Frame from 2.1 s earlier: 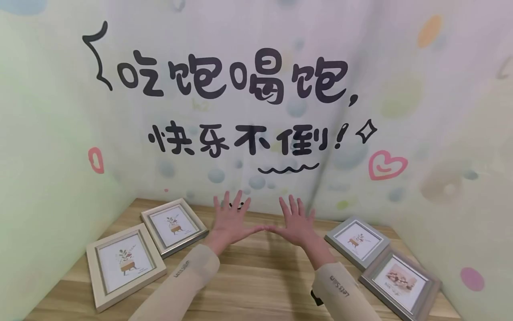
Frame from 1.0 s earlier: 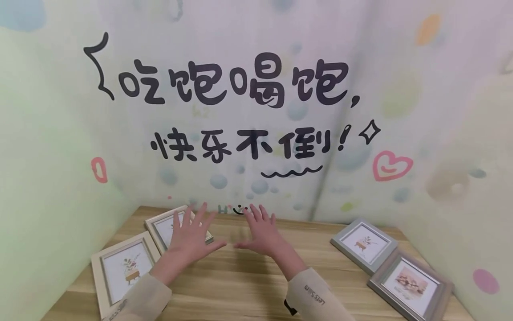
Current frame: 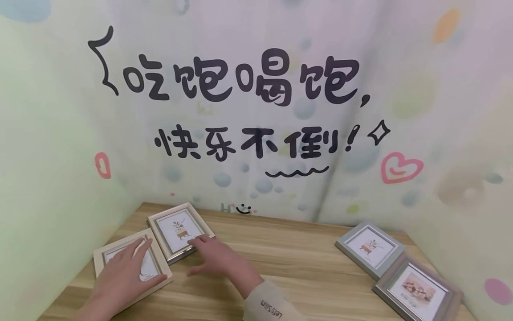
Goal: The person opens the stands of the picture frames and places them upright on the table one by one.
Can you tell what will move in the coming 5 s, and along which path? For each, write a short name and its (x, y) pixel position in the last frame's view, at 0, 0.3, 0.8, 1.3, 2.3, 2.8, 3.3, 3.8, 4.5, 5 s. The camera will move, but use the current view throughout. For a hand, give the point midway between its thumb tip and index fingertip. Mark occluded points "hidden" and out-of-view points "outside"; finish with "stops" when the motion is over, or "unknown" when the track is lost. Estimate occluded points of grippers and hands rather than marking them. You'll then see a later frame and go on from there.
cream wooden picture frame: (131, 266) (131, 266) (131, 266) (131, 269) (129, 265) (127, 265) (133, 247) (177, 220) (232, 205) (256, 211)
left hand: (159, 256) (141, 268) (121, 281) (118, 289) (100, 294) unknown
right hand: (188, 256) (177, 262) (166, 271) (164, 273) (163, 265) (162, 269) (171, 260) (209, 239) (260, 226) (283, 232)

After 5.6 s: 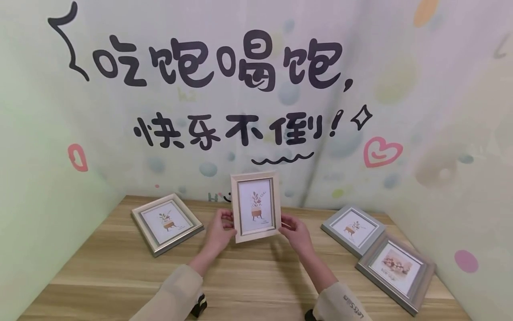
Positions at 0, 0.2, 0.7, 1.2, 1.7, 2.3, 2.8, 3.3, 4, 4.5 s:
cream wooden picture frame: (256, 206) (258, 210) (257, 214) (258, 216) (259, 216) (264, 220) (266, 223) (268, 227) stops
left hand: (234, 222) (234, 227) (234, 230) (235, 230) (235, 231) (240, 238) (243, 244) (248, 250) (247, 243) (262, 228)
right hand: (278, 221) (278, 224) (281, 215) (255, 199) (248, 201) (253, 206) (254, 212) (255, 218) (263, 222) (263, 221)

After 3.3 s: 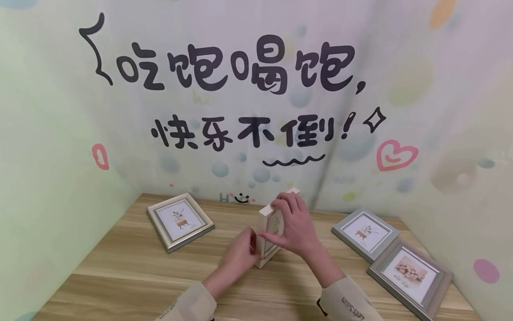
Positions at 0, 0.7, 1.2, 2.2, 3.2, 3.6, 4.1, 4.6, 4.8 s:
left hand: (258, 250) (257, 242) (272, 229) (275, 228) (276, 228) (276, 226) (276, 224) (263, 234) (261, 242)
right hand: (265, 218) (273, 221) (274, 221) (277, 220) stops

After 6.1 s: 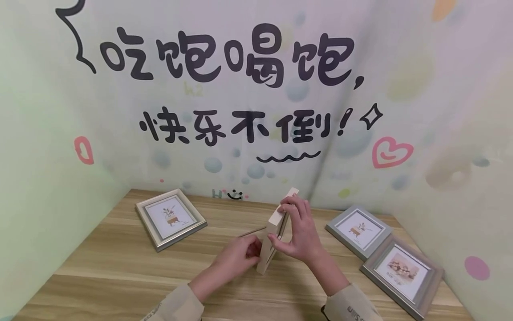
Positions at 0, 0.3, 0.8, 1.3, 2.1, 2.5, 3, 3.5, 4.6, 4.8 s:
cream wooden picture frame: (277, 230) (277, 230) (277, 231) (276, 231) (279, 231) (278, 229) (276, 211) (277, 195) (275, 201) (275, 201)
left hand: (261, 255) (261, 255) (261, 256) (259, 257) (273, 271) (269, 268) (257, 234) (251, 208) stops
right hand: (274, 220) (274, 220) (290, 205) (285, 220) (286, 221) (288, 221) (293, 211) (295, 201) (292, 207) (293, 209)

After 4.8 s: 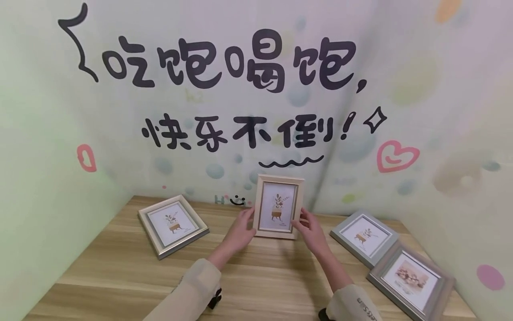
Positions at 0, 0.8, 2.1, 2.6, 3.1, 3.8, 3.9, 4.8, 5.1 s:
left hand: (254, 217) (244, 223) (205, 232) (190, 233) (177, 234) (171, 240) (170, 241) stops
right hand: (296, 215) (293, 214) (249, 221) (240, 225) (227, 227) (221, 228) (220, 228) (211, 230) (210, 230)

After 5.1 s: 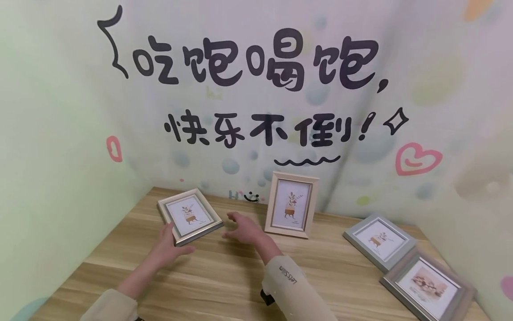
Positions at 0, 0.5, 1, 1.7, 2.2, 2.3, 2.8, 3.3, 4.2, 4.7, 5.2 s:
champagne metallic picture frame: (189, 216) (190, 215) (189, 215) (186, 213) (187, 215) (187, 214) (189, 207) (202, 198) (227, 206) (236, 211) (233, 213)
left hand: (187, 235) (190, 238) (184, 238) (165, 231) (166, 233) (166, 233) (168, 230) (180, 225) (203, 224) (211, 231) (209, 235)
right hand: (224, 224) (221, 226) (218, 227) (214, 219) (216, 219) (217, 219) (221, 219) (233, 215) (254, 227) (261, 233) (256, 230)

